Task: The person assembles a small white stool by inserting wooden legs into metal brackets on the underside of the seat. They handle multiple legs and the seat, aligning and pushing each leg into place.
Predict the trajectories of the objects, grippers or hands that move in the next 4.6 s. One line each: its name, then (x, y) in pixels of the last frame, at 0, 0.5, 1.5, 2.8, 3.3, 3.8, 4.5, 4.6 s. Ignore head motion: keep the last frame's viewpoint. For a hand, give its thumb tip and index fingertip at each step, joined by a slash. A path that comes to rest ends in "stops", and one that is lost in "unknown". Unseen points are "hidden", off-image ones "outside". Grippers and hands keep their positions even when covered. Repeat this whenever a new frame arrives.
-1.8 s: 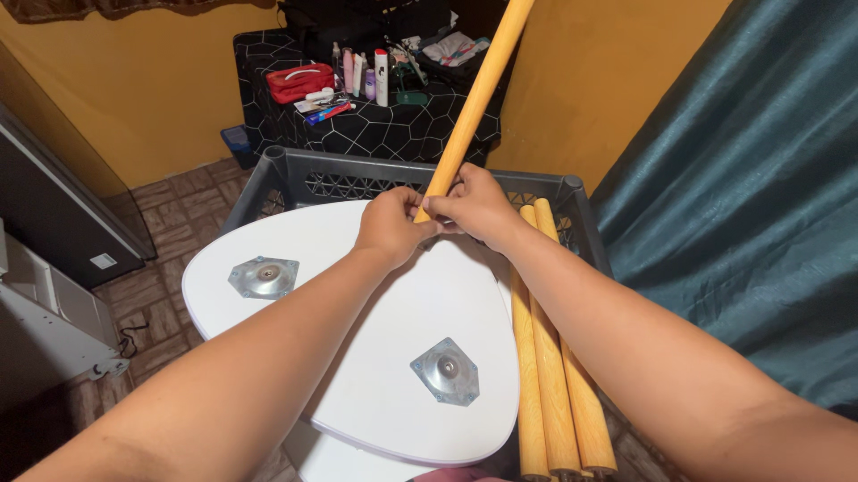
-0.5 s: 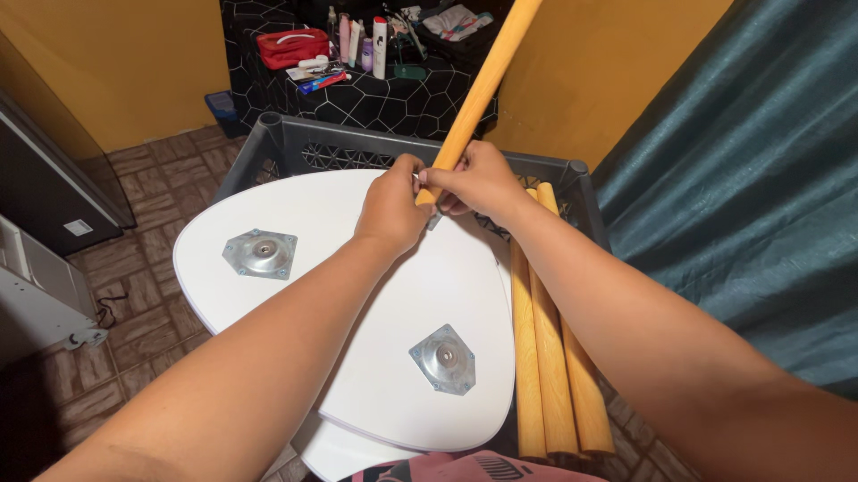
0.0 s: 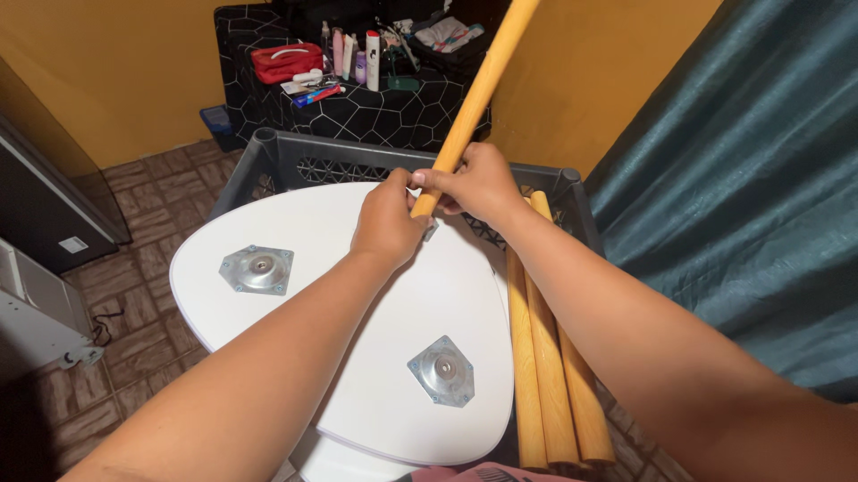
wooden stool leg: (476, 100) (470, 99) (467, 101) (455, 104) (461, 125) stops
wooden stool leg: (574, 355) (574, 355) (574, 355) (561, 309) (595, 278) (736, 267) (704, 358) (714, 364)
left hand: (429, 222)/(414, 193) (425, 221)/(414, 189) (424, 219)/(403, 180) (426, 214)/(409, 191) (427, 218)/(385, 177) (449, 358)/(463, 334) (450, 360)/(475, 338) (452, 357)/(481, 345)
right hand: (420, 178)/(438, 174) (415, 184)/(432, 166) (417, 183)/(432, 175) (550, 294)/(585, 281) (601, 283)/(590, 298) (601, 321)/(619, 292) (633, 354)/(632, 332) (634, 364)/(657, 327)

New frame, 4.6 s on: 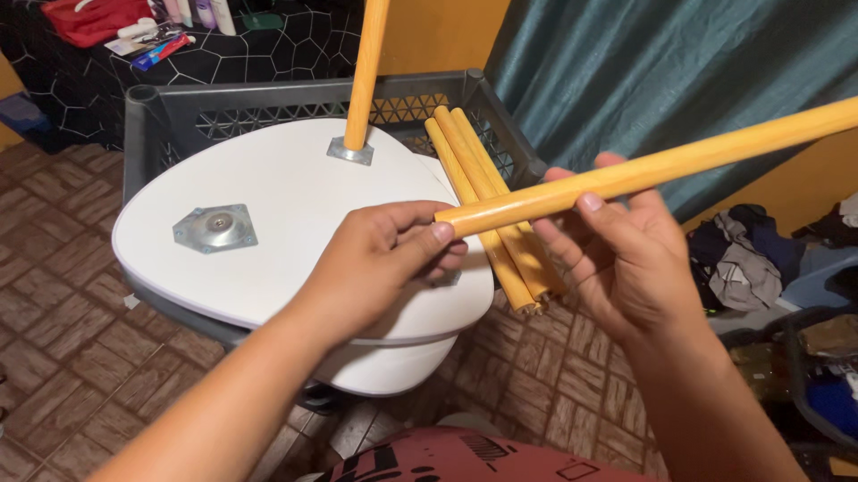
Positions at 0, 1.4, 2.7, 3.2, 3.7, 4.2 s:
wooden stool leg: (657, 169) (669, 105) (641, 101) (639, 100) (627, 106) (633, 102)
left hand: (454, 230)/(469, 222) (469, 275)/(454, 254) (481, 288)/(462, 247) (483, 279)/(463, 251) (483, 271)/(462, 243) (477, 271)/(462, 247)
right hand: (596, 198)/(604, 169) (495, 218)/(505, 198) (495, 237)/(497, 215) (499, 237)/(512, 215) (499, 236)/(507, 210) (500, 232)/(509, 174)

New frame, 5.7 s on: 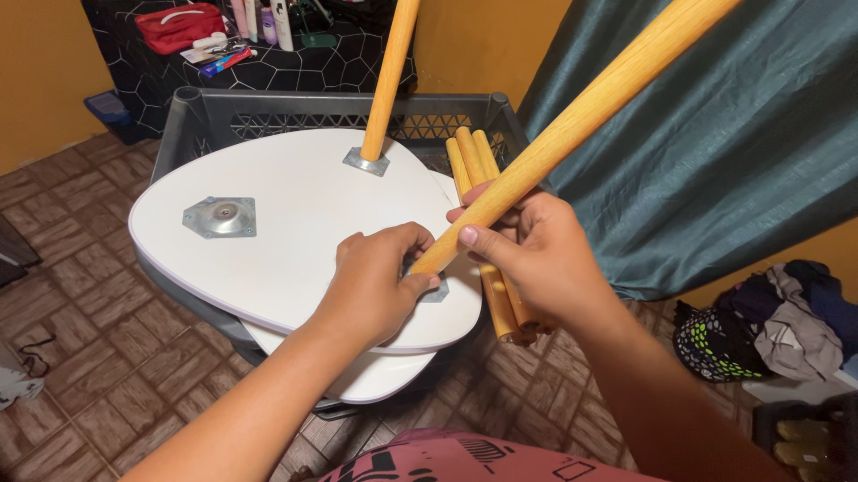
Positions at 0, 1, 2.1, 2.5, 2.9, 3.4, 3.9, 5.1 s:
wooden stool leg: (583, 118) (537, 136) stops
wooden stool leg: (477, 177) (496, 233) hidden hidden (232, 73) (140, 53) (151, 52) (141, 19)
left hand: (437, 282)/(430, 258) (329, 252)/(316, 261) (253, 241)/(259, 240) (228, 223)/(240, 220) (218, 106)/(207, 69) (206, 112)/(181, 87) (216, 122)/(193, 74) (221, 136)/(187, 116)
right hand: (464, 231)/(465, 199) (511, 272)/(527, 272) unknown

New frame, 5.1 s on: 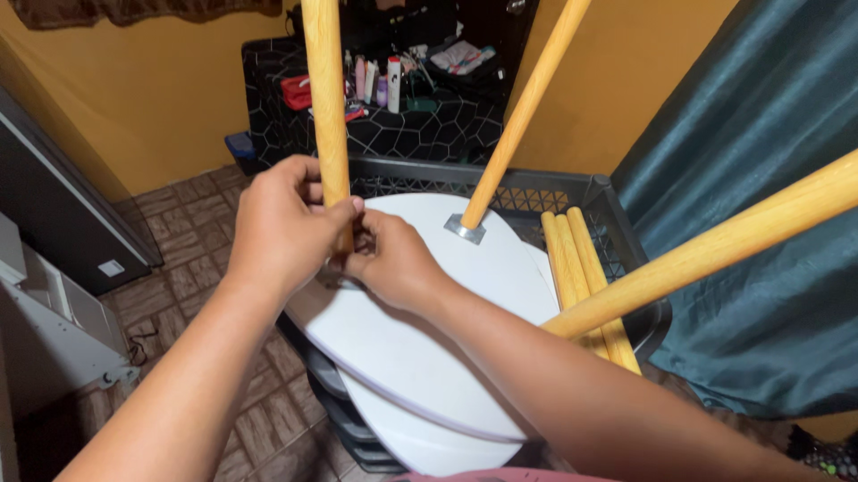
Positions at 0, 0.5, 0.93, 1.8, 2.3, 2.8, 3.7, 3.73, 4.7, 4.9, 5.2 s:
wooden stool leg: (328, 114) (331, 99) (326, 112) (271, 97) (250, 124) (287, 134) (330, 133) (333, 133) (331, 130) (335, 130) (337, 120)
left hand: (359, 203)/(334, 184) (365, 211)/(332, 208) (359, 200)/(345, 177) (291, 120)/(301, 122) (286, 156)/(285, 151) (327, 189)/(306, 164) (342, 172)/(335, 138) (343, 172)/(335, 138) (350, 173)/(331, 151) (347, 171)/(339, 144) (362, 177)/(334, 155)
right hand: (335, 261)/(334, 240) (339, 257)/(333, 230) (340, 259)/(332, 240) (396, 216)/(387, 195) (412, 240)/(401, 228) (386, 242)/(375, 223) (332, 226)/(324, 190) (331, 224)/(321, 190) (330, 235)/(326, 197) (333, 229)/(325, 200) (334, 241)/(333, 197)

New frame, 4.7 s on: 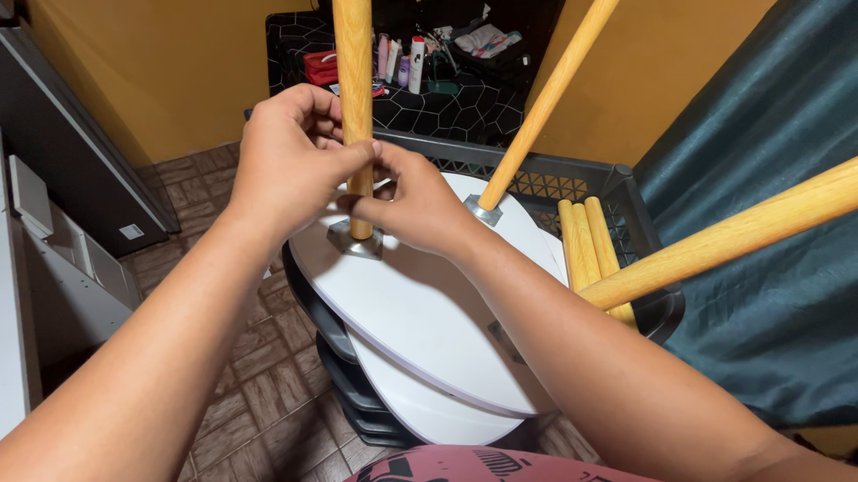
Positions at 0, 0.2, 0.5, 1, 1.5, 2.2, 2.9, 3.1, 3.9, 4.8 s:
wooden stool leg: (355, 100) (359, 100) (361, 89) (345, 75) (360, 81) (347, 88) (354, 94) (346, 93) stops
left hand: (372, 145)/(355, 121) (369, 143)/(362, 115) (384, 149)/(357, 126) (373, 152)/(350, 119) (373, 151)/(353, 120) (366, 138)/(356, 106) (365, 144)/(352, 109) (366, 142)/(356, 106) (368, 141)/(350, 115) (329, 69)/(312, 64)
right hand: (349, 208)/(346, 169) (352, 202)/(345, 173) (353, 214)/(352, 170) (359, 207)/(356, 176) (363, 208)/(362, 175) (353, 197)/(348, 175) (352, 209)/(357, 177) (347, 207)/(343, 183) (350, 212)/(352, 185) (340, 216)/(351, 197)

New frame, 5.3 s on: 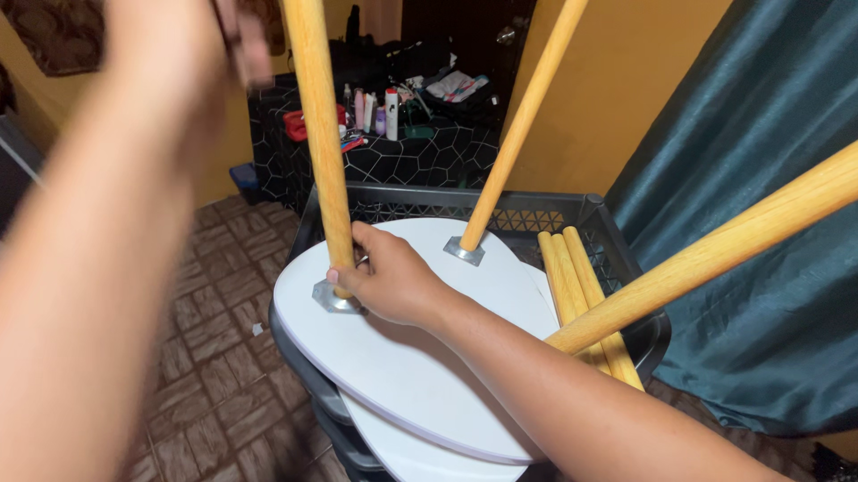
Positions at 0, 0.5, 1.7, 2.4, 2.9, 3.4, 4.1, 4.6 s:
white rounded triangular stool seat: (416, 335) (417, 319) (748, 227) outside outside outside outside outside
wooden stool leg: (524, 120) (518, 135) hidden (820, 251) outside hidden hidden hidden
wooden stool leg: (711, 254) (678, 267) outside outside outside outside outside hidden
left hand: outside/(241, 35) (316, 292)/(287, 242) (547, 97)/(581, 116) outside outside (800, 403)/(799, 400) outside outside
right hand: (329, 275)/(339, 254) (422, 435)/(420, 359) (775, 311)/(787, 290) outside outside outside outside outside

